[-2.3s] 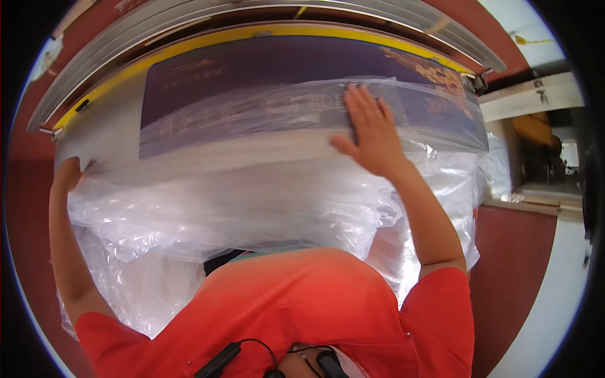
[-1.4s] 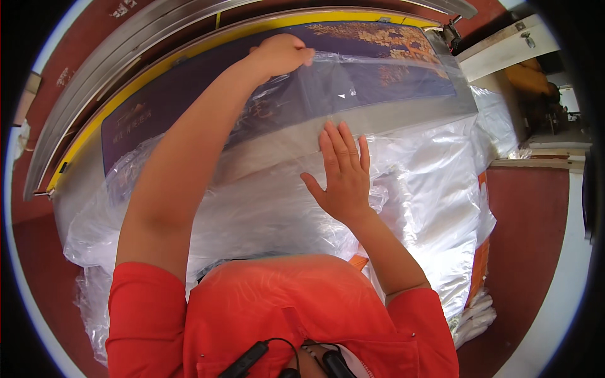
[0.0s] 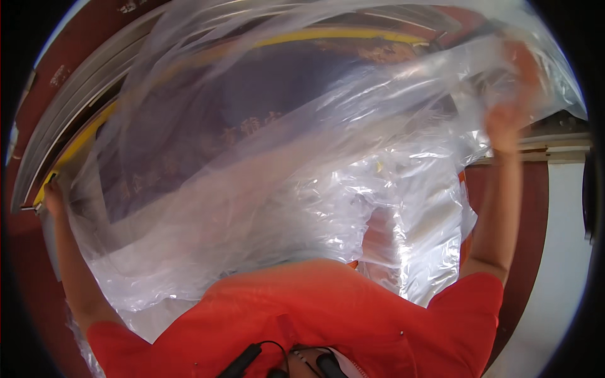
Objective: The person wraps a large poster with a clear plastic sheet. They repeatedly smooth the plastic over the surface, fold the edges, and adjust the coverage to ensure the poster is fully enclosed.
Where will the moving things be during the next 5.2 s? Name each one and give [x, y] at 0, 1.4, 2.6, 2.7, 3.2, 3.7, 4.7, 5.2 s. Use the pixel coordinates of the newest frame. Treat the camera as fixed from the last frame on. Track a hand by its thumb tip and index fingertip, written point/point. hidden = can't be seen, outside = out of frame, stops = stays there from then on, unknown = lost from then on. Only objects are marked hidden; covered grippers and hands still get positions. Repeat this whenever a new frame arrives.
clear plastic sheet: [284, 151] [162, 247] [281, 182] [240, 200] [234, 189] [213, 188] [222, 166] [213, 169]
left hand: [53, 184]/[49, 187] [54, 216]/[58, 217] [54, 213]/[54, 216] [54, 218]/[54, 221] [55, 222]/[54, 223] [36, 262]/[38, 255] [47, 185]/[46, 189] [39, 187]/[43, 188]
right hand: [488, 85]/[502, 66] [180, 93]/[183, 83] unknown

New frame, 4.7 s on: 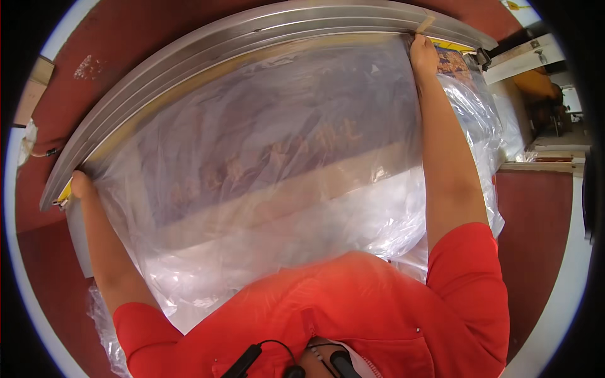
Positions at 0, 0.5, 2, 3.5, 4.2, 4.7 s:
clear plastic sheet: [279, 165] [270, 168] [259, 213] [270, 167] [242, 267] [262, 288]
left hand: [78, 173]/[76, 177] [68, 176]/[73, 177] [93, 240]/[95, 243] [95, 142]/[100, 145] [217, 321]/[220, 326] [200, 234]/[200, 214]
right hand: [419, 33]/[418, 37] [363, 50]/[363, 54] [352, 79]/[361, 60] [400, 33]/[388, 41] [225, 218]/[231, 216] [246, 255]/[258, 250]

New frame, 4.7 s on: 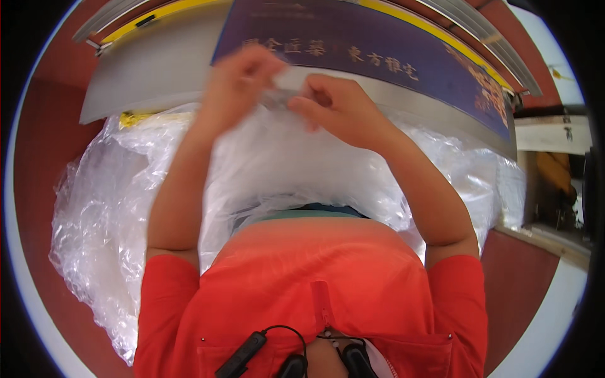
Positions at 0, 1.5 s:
clear plastic sheet: [288, 161] [419, 104]
left hand: [262, 74]/[267, 63] [120, 54]/[116, 51]
right hand: [300, 106]/[311, 111] [540, 160]/[530, 156]

